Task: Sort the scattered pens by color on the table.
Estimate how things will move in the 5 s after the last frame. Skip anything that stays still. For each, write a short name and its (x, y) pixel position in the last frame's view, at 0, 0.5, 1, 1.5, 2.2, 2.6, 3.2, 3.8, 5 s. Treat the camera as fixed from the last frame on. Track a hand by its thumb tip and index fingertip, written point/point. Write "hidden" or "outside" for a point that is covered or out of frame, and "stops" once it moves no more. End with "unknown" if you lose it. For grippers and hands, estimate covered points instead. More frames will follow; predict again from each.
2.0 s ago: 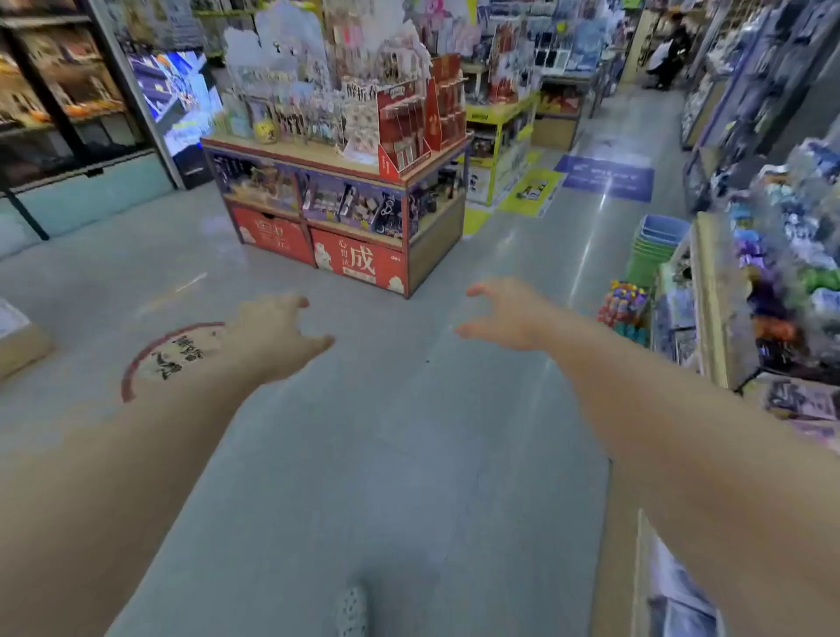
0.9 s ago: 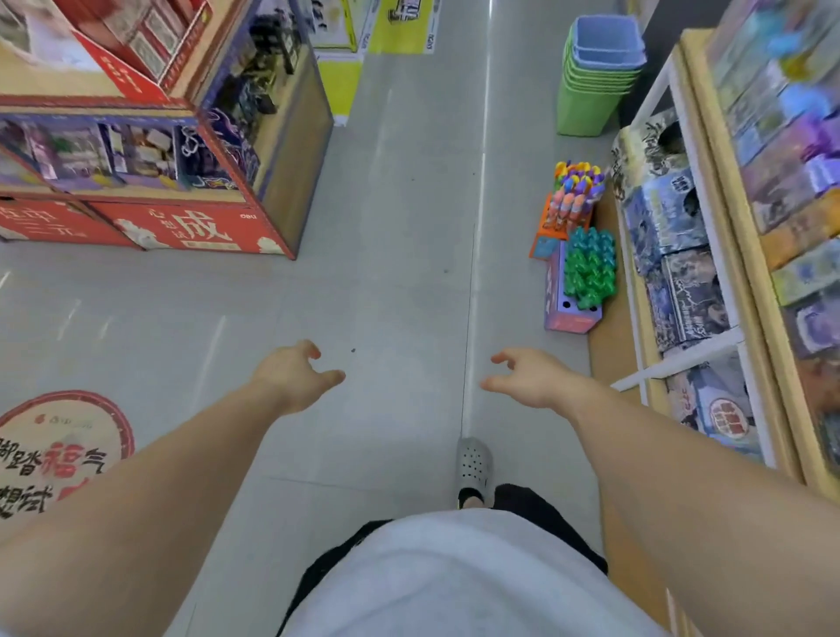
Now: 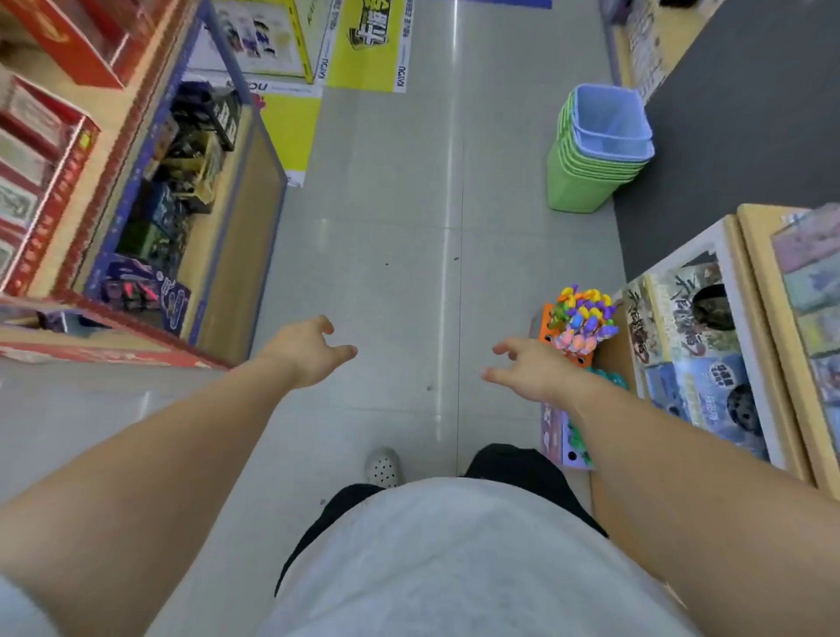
left hand: (356, 344)/(329, 328) (404, 158)/(377, 152) (379, 43)/(356, 44) outside outside outside outside outside outside
right hand: (482, 372)/(495, 351) (505, 178)/(511, 177) (468, 52)/(474, 59) outside outside outside outside outside outside

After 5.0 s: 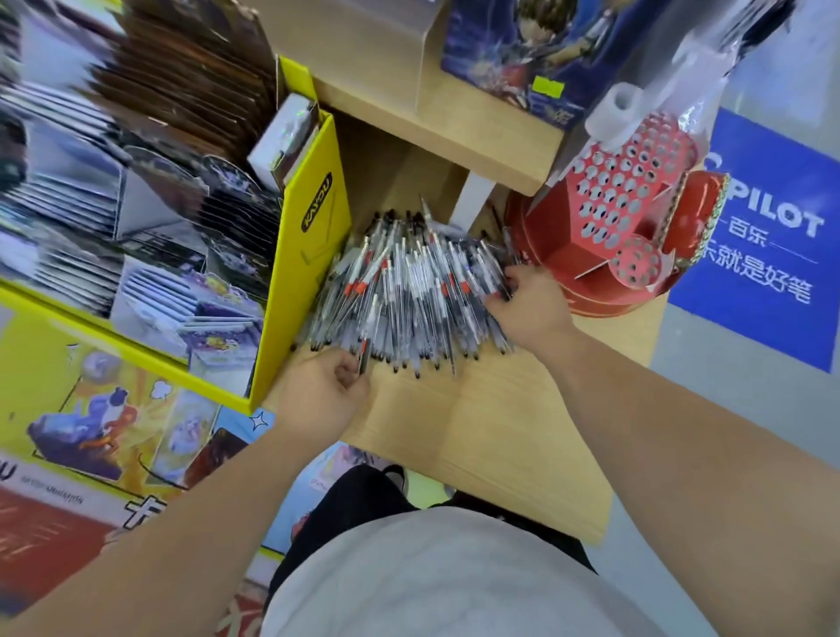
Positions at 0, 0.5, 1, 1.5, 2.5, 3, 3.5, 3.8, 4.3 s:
clear pen with orange band: (369, 334) (395, 342) (398, 352) (413, 344) (480, 400) (540, 476) (549, 491) (547, 496) (548, 501)
bunch of clear pens: hidden (492, 308) (489, 328) (484, 337) (583, 403) (617, 452) (588, 478) (587, 480) (574, 491)
left hand: (361, 378)/(356, 377) (380, 376)/(376, 374) (386, 389)/(380, 392) (400, 379)/(397, 380) (445, 416)/(446, 416) (492, 457)/(507, 450) (502, 494)/(507, 475) (516, 493)/(486, 463) (534, 491)/(486, 458)
right hand: (482, 298)/(495, 294) (484, 317)/(501, 303) (483, 322)/(504, 328) (474, 330)/(500, 343) (557, 396)/(571, 406) (576, 440)/(604, 444) (548, 464)/(565, 458) (561, 460)/(550, 420) (553, 475)/(529, 442)

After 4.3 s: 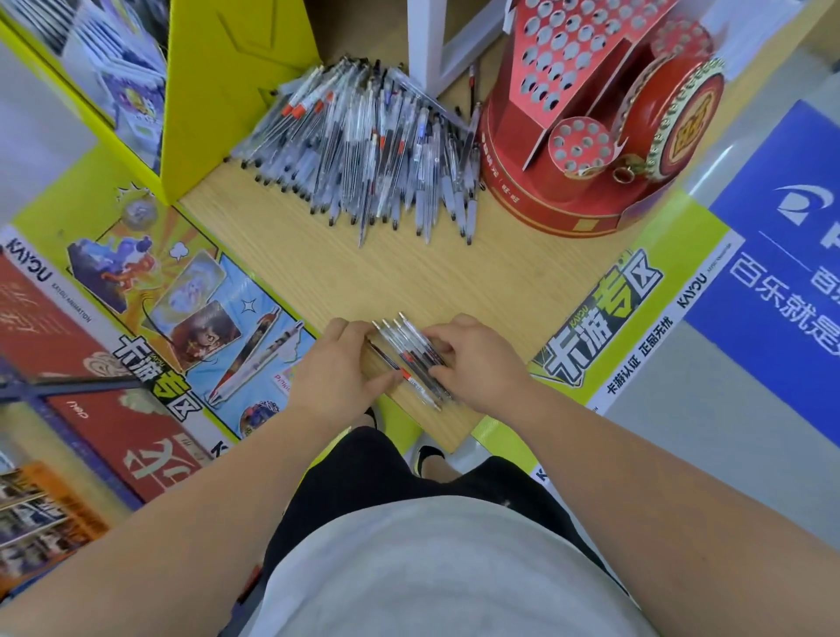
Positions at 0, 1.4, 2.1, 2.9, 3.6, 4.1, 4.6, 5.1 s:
pair of clear pens: hidden hidden (349, 123) (333, 134) (342, 136) (339, 132) (359, 152) (433, 222)
left hand: (402, 370)/(371, 328) (300, 141)/(290, 103) (302, 124)/(298, 116) (318, 131)/(308, 120) (320, 134)/(311, 127) (316, 136)/(303, 134) (316, 132)/(302, 124) (296, 116)/(298, 112)
right hand: (430, 366)/(420, 328) (380, 163)/(410, 163) (372, 172)/(394, 176) (372, 168)/(380, 164) (353, 202)/(368, 215) (350, 199)/(365, 210) (377, 218)/(390, 230) (445, 276)/(457, 286)

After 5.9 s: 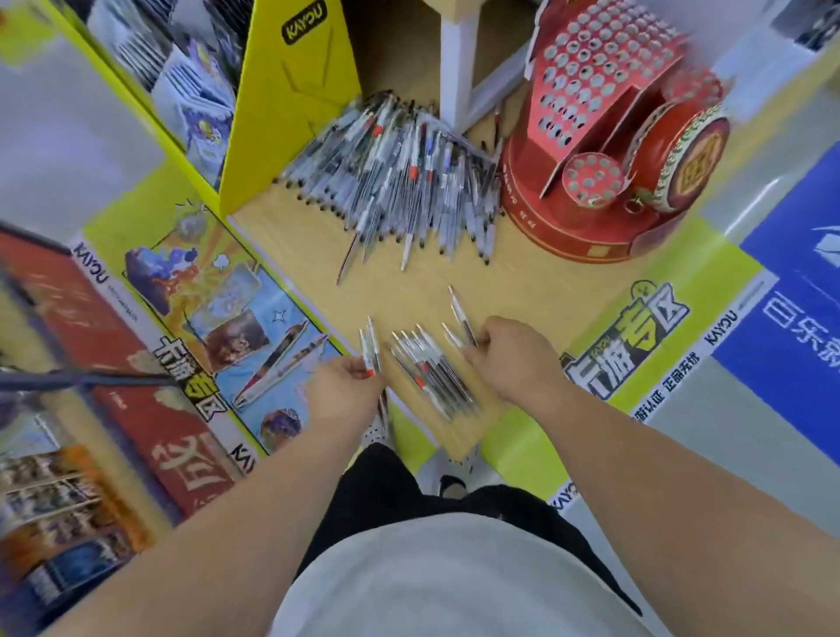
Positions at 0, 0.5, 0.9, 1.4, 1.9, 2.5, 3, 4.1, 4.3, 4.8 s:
few clear pens with orange bands: (371, 368) (396, 367) (399, 368) (407, 373) stops
pair of clear pens: (465, 328) (457, 345) (458, 347) stops
small bundle of clear pens with orange bands: hidden hidden hidden hidden hidden (350, 213) (338, 156) (355, 170) (354, 174) (336, 169)
few clear pens with red bands: hidden hidden hidden hidden hidden hidden (380, 211) (416, 183) (412, 184) (410, 188)
left hand: (381, 374)/(373, 376) (409, 367)/(403, 391) (393, 374)/(389, 370) (391, 373)/(380, 383) (352, 272)/(338, 270) (327, 237)/(326, 238) (340, 169)/(338, 176) (367, 196)/(344, 193) (359, 200)/(338, 200) (338, 181)/(335, 192)
right hand: (466, 342)/(483, 342) (466, 357)/(465, 346) (470, 362)/(470, 350) (469, 350)/(475, 337) (438, 291)/(447, 284) (385, 226)/(400, 233) (368, 219)/(374, 228) (393, 183)/(408, 194) (392, 191)/(406, 200) (395, 190)/(400, 201)

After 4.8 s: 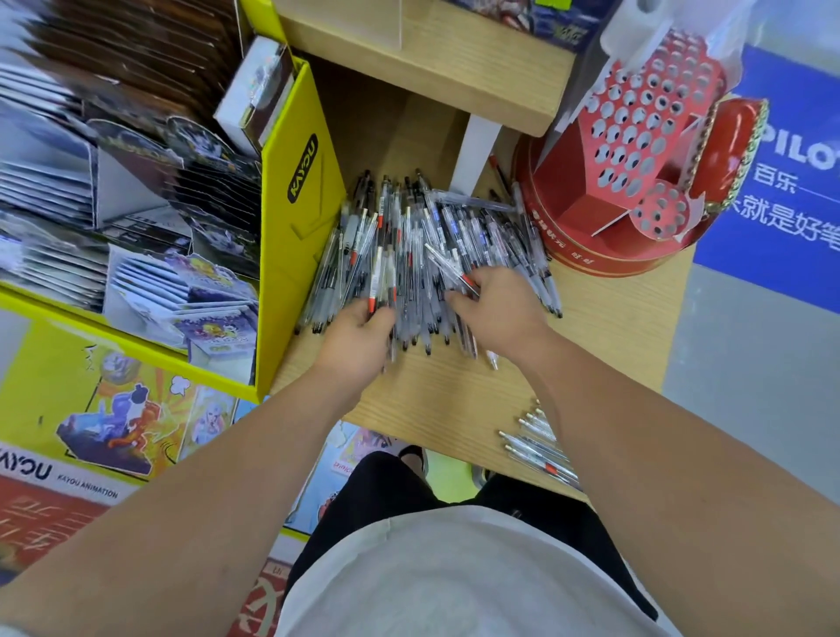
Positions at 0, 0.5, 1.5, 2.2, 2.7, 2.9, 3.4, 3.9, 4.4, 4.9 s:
small bundle of clear pens with orange bands: (378, 297) (422, 322) (389, 302) (459, 342) (511, 444) (524, 441) (539, 426) (544, 419) stops
few clear pens with red bands: (465, 281) (444, 324) (407, 300) (484, 345) (546, 452) (556, 450) (574, 432) (579, 418) stops
clear pen with orange band: hidden hidden (482, 290) (574, 342) (593, 417) (587, 411) (577, 394) (579, 391) stops
clear pen with orange band: hidden hidden hidden hidden hidden hidden (527, 447) (506, 427) (478, 415) (478, 404)
left hand: (388, 310)/(389, 323) (432, 333)/(448, 329) (409, 306)/(416, 300) (482, 357)/(490, 353) (550, 463)/(547, 458) (560, 457)/(557, 455) (572, 430)/(534, 427) (551, 430)/(529, 428) (460, 393)/(421, 386) (455, 391)/(433, 384)
right hand: (451, 291)/(474, 306) (444, 311)/(451, 343) (478, 291)/(485, 286) (591, 368)/(584, 361) (618, 441)/(607, 432) (605, 437)/(599, 431) (587, 409)/(572, 384) (583, 408)/(568, 381) (581, 397)/(567, 377) (580, 397)/(569, 377)

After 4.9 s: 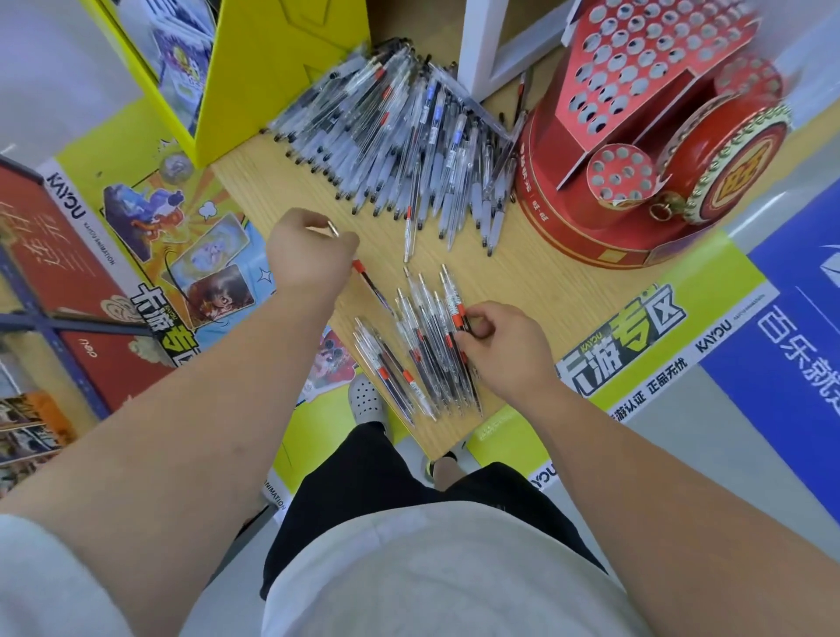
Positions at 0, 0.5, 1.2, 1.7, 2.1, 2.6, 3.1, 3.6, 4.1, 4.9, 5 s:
clear pen with orange band: (360, 268) (401, 350) (400, 359) stops
clear pen with red band: (411, 215) (411, 215) (411, 215) (411, 215) (411, 215) (409, 213) (435, 276) (455, 306) (457, 317) hidden hidden
left hand: (344, 240)/(330, 223) (397, 319)/(377, 309) (389, 346)/(377, 355) (380, 356)/(368, 357) (371, 353)/(368, 356) (361, 346)/(357, 343) (369, 350)/(354, 343) (380, 362)/(355, 340) (374, 361)/(348, 338) (338, 134)/(329, 110) (337, 118)/(334, 96)
right hand: (458, 331)/(463, 312) (453, 339)/(460, 307) (463, 338)/(457, 313) (461, 334)/(461, 308) (466, 307)/(471, 290) (407, 228)/(429, 248) (444, 306)/(465, 320) (449, 313)/(460, 306) (458, 320)/(466, 300) (399, 188)/(420, 182) (395, 175)/(420, 172)

